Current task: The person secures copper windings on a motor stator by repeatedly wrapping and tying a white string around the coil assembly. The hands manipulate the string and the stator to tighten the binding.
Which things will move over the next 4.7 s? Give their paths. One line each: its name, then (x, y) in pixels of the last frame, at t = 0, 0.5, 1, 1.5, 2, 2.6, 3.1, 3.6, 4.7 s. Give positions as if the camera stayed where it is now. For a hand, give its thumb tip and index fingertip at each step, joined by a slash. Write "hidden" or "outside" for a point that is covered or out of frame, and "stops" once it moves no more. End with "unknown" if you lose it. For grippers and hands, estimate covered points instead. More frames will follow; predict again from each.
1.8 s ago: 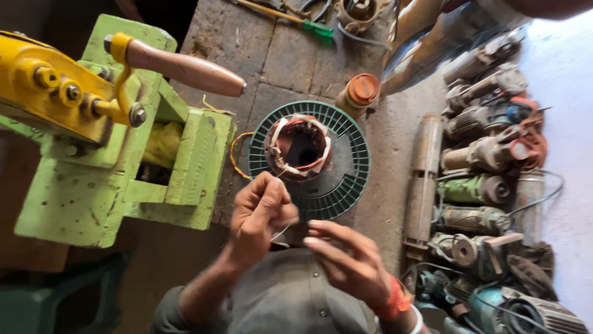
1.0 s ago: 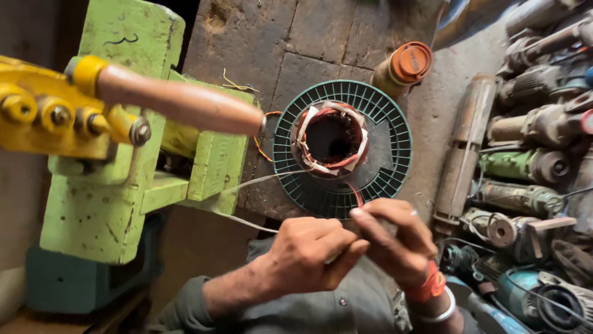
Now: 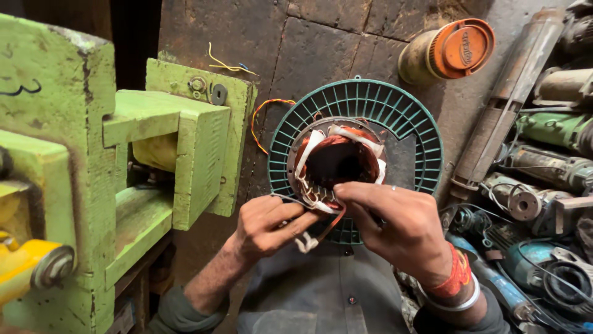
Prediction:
copper-wound motor stator: (337, 165) (346, 169) (346, 169) (346, 169) (346, 169) (346, 169) (347, 174) (343, 154) (348, 165)
white binding string: (306, 239) (282, 192) (378, 252) (355, 268) (371, 266) (368, 239) (401, 227) (370, 238) (359, 230)
copper wire needle: (334, 223) (437, 267) (530, 308) (464, 324) outside hidden hidden hidden hidden
left hand: (301, 222)/(317, 211) (305, 226)/(306, 228) (376, 332)/(382, 331) outside/(367, 333) outside (316, 278)/(346, 229) (334, 252)/(384, 225) (353, 226)/(347, 204) (340, 229)/(349, 211)
right hand: (349, 204)/(344, 189) (393, 266)/(389, 264) outside (377, 321)/(374, 316) (399, 316)/(376, 302) (444, 257)/(457, 250) (441, 258)/(454, 247) (393, 204)/(419, 180) (372, 234)/(387, 215)

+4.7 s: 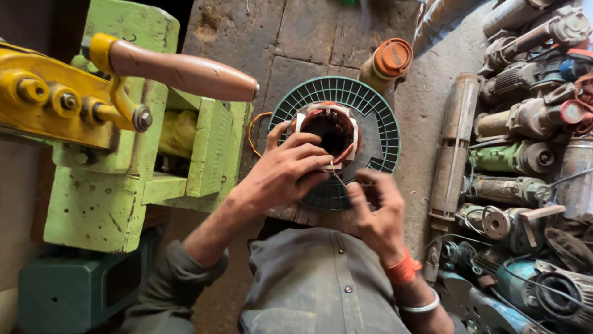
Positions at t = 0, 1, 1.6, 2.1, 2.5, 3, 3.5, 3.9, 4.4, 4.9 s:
copper-wound motor stator: (326, 135) (324, 131) (323, 129) (324, 134) (325, 135) (316, 128) stops
white binding string: (341, 180) (346, 173) (334, 164) (339, 170) (390, 200) (396, 259) (339, 250) (302, 170) (260, 189) (287, 185)
copper wire needle: hidden hidden hidden hidden hidden hidden hidden (329, 167) (327, 216) (346, 209)
left hand: (326, 180)/(331, 161) (329, 182)/(329, 155) (329, 172)/(326, 164) (329, 174)/(325, 167) (333, 175)/(332, 157) (369, 293)/(349, 269) (335, 206)/(342, 195) (311, 206)/(307, 217) (303, 225)/(295, 233) (333, 249)/(330, 229)
right hand: (351, 181)/(361, 168) (360, 184)/(374, 202) (336, 168)/(339, 163) (345, 172)/(354, 179) (435, 242)/(432, 242) (531, 220)/(528, 223) (350, 229)/(350, 217) (353, 216)/(354, 205) (423, 171)/(414, 178) (355, 194)/(354, 186)

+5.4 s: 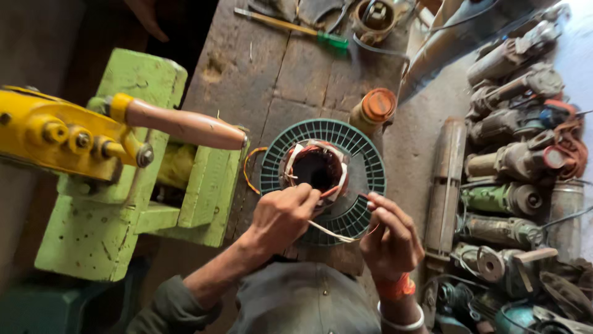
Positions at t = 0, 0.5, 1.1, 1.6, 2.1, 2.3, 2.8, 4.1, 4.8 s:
copper-wound motor stator: (315, 173) (315, 173) (315, 173) (311, 173) (324, 190) (325, 192) (327, 197) (321, 182) (321, 182)
white binding string: (329, 232) (338, 244) (337, 237) (320, 236) (342, 265) (343, 266) (341, 272) (317, 233) (339, 237)
copper wire needle: (366, 230) (359, 217) (352, 203) (335, 207) hidden hidden hidden hidden hidden
left hand: (314, 205)/(314, 197) (334, 251)/(331, 240) (310, 240)/(321, 225) (322, 224)/(312, 207) (316, 239)/(325, 223) (316, 243)/(328, 228) (317, 241)/(325, 232) (331, 269)/(327, 263) (345, 297)/(353, 286)
right hand: (376, 207)/(384, 207) (357, 182)/(360, 178) (348, 180)/(345, 175) (337, 189)/(327, 182) (357, 212)/(355, 209) (359, 217)/(357, 216) (363, 219)/(357, 218) (343, 223)/(332, 216) (388, 259)/(376, 252)

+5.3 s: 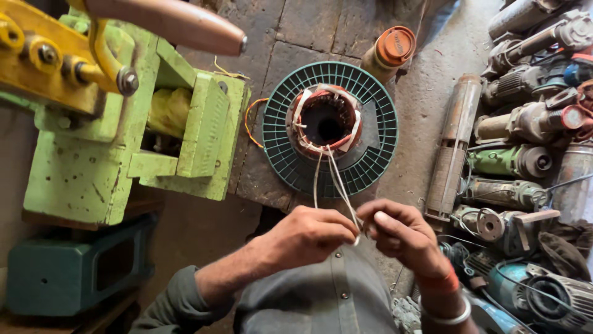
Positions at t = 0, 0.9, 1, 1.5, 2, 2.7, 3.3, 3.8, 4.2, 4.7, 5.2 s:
white binding string: (341, 190) (353, 196) (344, 186) (361, 174) (327, 157) (342, 165) (338, 154) (348, 163) (352, 168) (333, 152) (341, 151)
left hand: (342, 240)/(350, 239) (322, 182)/(365, 159) (340, 177)/(378, 154) (331, 165)/(327, 143) (330, 168)/(329, 147) (331, 165)/(333, 151) (328, 164)/(330, 156) (332, 176)/(331, 150) (333, 163)/(330, 153) (330, 162)/(326, 157) (332, 174)/(332, 142)
right hand: (380, 217)/(360, 218) (373, 204)/(386, 189) (332, 197)/(345, 182) (400, 182)/(423, 171) (331, 146)/(364, 117) (353, 162)/(379, 138) (338, 112)/(344, 118) (354, 169)/(374, 188) (346, 167)/(354, 158) (340, 155)/(347, 153) (345, 141)/(339, 156)

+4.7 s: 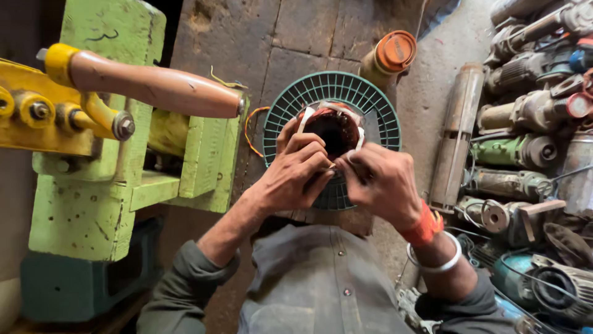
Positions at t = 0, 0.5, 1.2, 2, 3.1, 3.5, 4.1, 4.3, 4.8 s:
copper-wound motor stator: (331, 135) (328, 133) (329, 138) (329, 138) (329, 138) (329, 138) (329, 138) (329, 138) (337, 170)
white binding string: (334, 166) (342, 162) (403, 252) (378, 270) (268, 209) (312, 193) (275, 215) (358, 235) (351, 245)
copper wire needle: hidden hidden hidden hidden (338, 203) (371, 208) (380, 174) (416, 202) (394, 214)
left hand: (331, 175)/(327, 170) (334, 187)/(332, 155) (359, 267)/(362, 229) (360, 218)/(365, 213) (319, 226)/(315, 232) (358, 229)/(350, 232) (392, 258)/(384, 229) (352, 202)/(339, 180) (323, 208)/(329, 194)
right hand: (341, 169)/(348, 167) (346, 152)/(340, 166) (455, 274)/(452, 264) (359, 246)/(357, 238) (460, 192)/(456, 192) (392, 188)/(391, 187) (388, 187)/(393, 184) (389, 166)/(397, 158) (372, 180)/(373, 178)

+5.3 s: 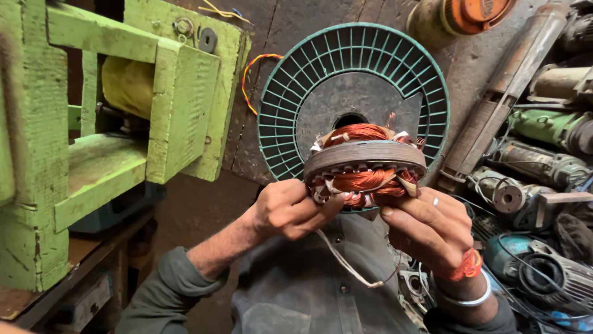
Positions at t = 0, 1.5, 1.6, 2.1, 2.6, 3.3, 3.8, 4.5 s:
copper-wound motor stator: (364, 167) (363, 141) (363, 141) (363, 141) (363, 141) (363, 141) (364, 149) (361, 125)
white binding string: (345, 262) (323, 196) (370, 213) (363, 207) (354, 217) (382, 199) (354, 200) (363, 177)
copper wire needle: (397, 264) hidden hidden (355, 225) hidden hidden hidden hidden
left hand: (327, 196)/(343, 195) (337, 254)/(326, 253) (330, 224)/(321, 227) (333, 247)/(357, 238) (331, 250)/(342, 255) (329, 232)/(366, 178) (323, 211)/(379, 198) (353, 184)/(350, 170)
right hand: (389, 211)/(388, 206) (354, 245)/(350, 244) (404, 263)/(411, 257) (379, 244)/(379, 233) (378, 250)/(356, 232) (423, 233)/(417, 236) (346, 203)/(372, 185) (358, 189)/(367, 194)

